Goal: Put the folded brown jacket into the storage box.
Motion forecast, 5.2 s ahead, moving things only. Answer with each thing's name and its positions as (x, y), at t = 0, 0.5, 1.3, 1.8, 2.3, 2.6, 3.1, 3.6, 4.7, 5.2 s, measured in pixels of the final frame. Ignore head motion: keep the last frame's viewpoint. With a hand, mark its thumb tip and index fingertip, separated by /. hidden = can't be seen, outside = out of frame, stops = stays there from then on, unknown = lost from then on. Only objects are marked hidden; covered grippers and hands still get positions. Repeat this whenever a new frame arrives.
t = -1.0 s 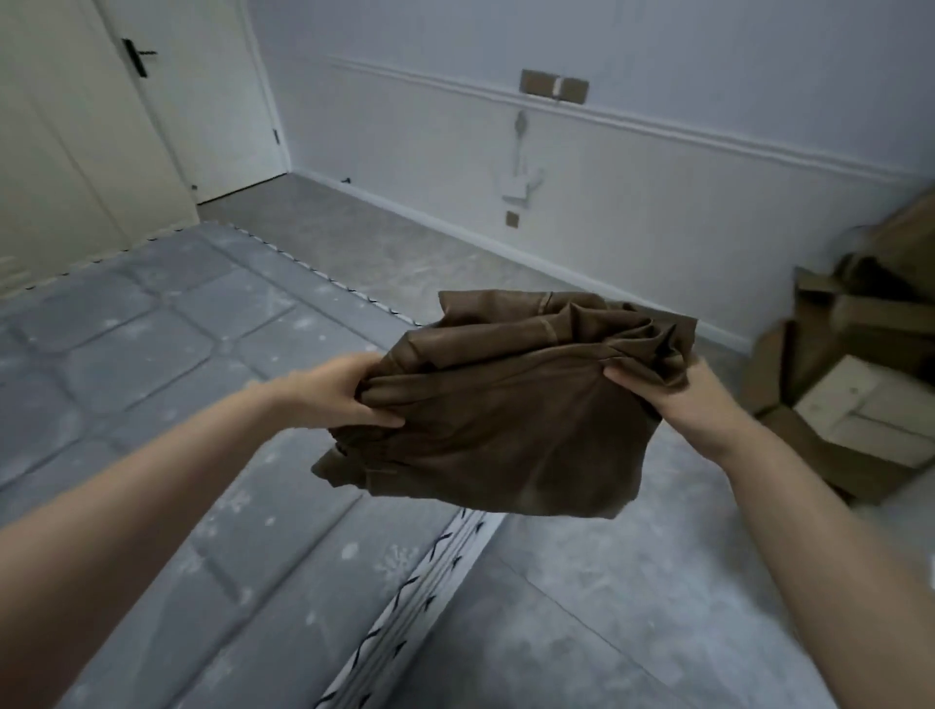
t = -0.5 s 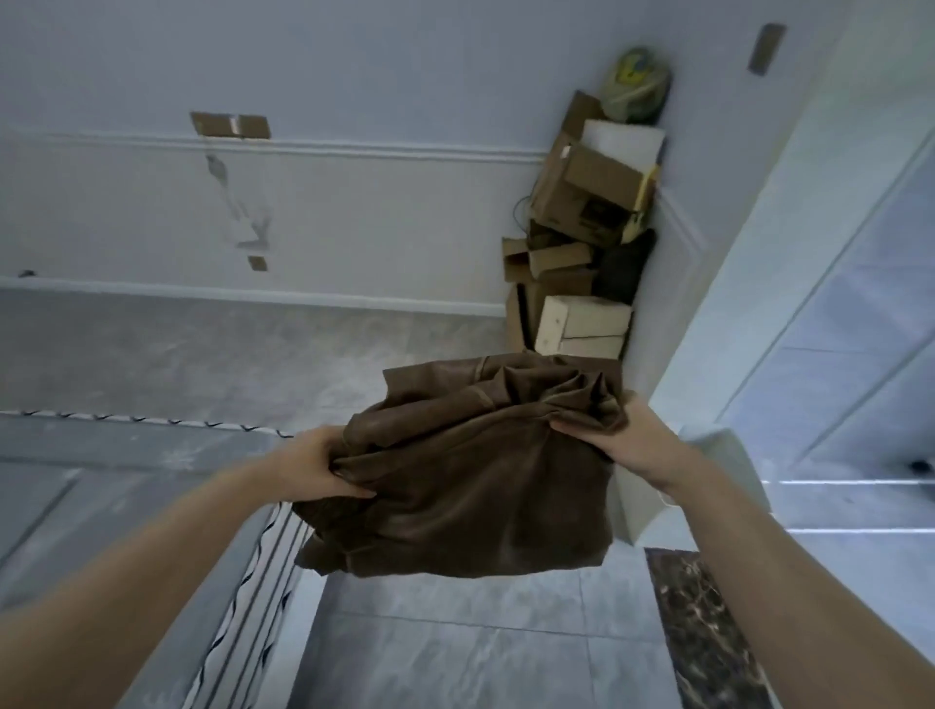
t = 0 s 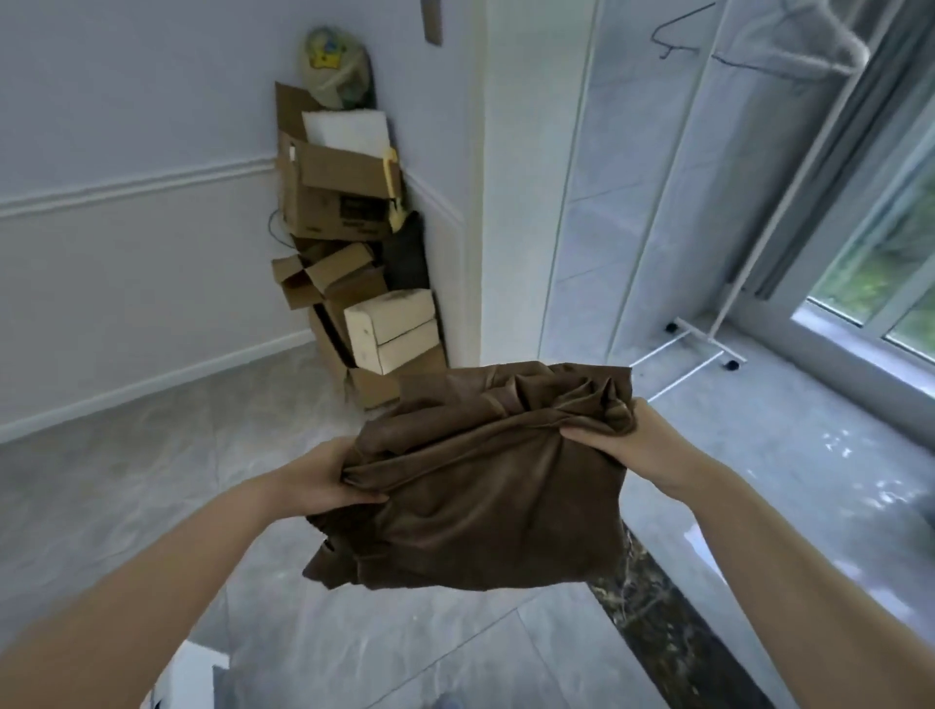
folded brown jacket: (482, 479) (545, 410) (615, 370) (592, 338) (582, 332) (575, 338) (556, 357) (570, 393) (548, 421) (535, 423)
left hand: (391, 496)/(399, 455) (484, 398)/(494, 369) (569, 370)/(560, 359) (551, 341)/(546, 338) (546, 347)/(546, 338) (546, 354)/(545, 347) (534, 373)/(532, 368) (548, 405)/(545, 402) (529, 428)/(522, 421) (505, 420)/(497, 411)
right hand: (560, 428)/(557, 403) (614, 391)/(619, 375) (667, 338)/(665, 335) (628, 318)/(631, 323) (615, 312)/(610, 314) (605, 320)/(598, 320) (584, 336)/(580, 340) (597, 378)/(594, 375) (569, 396)/(575, 397) (540, 394)/(548, 383)

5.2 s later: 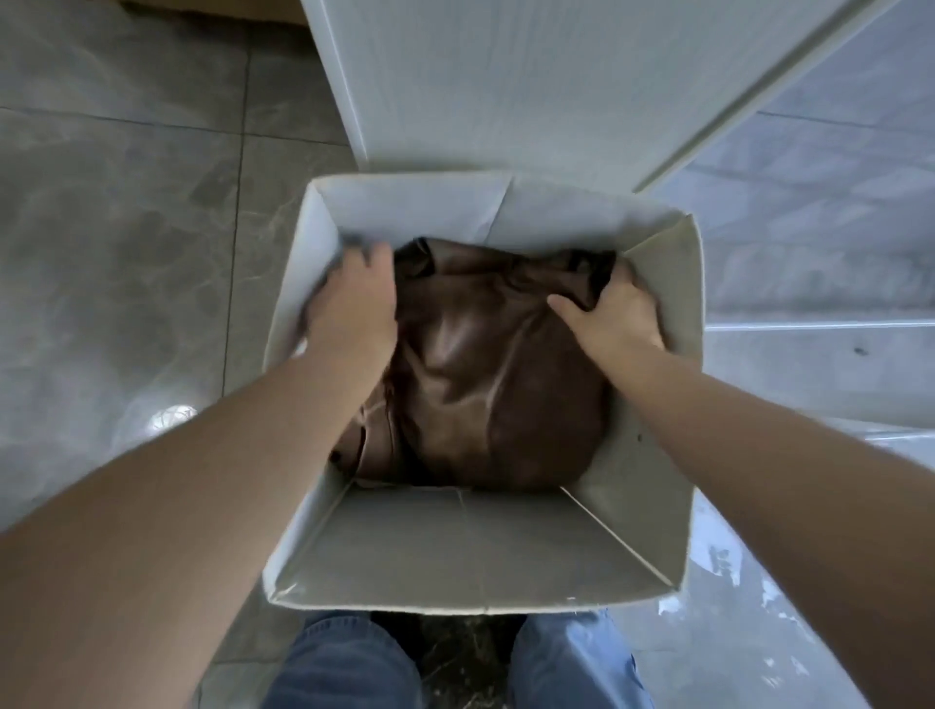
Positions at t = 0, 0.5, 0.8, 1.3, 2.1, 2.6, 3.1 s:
folded brown jacket: (479, 368) (484, 373) (481, 372) (476, 408) (469, 399) stops
left hand: (386, 313)/(384, 264) (397, 419)/(432, 366) (405, 416)/(437, 368) (438, 510)/(425, 411) (460, 422)/(429, 363) (456, 423)/(436, 366) (435, 452)/(399, 396)
right hand: (557, 295)/(616, 265) (501, 446)/(556, 455) (497, 438)/(532, 448) (551, 465)/(617, 471) (514, 388)/(536, 336) (504, 417)/(533, 364) (506, 437)/(539, 392)

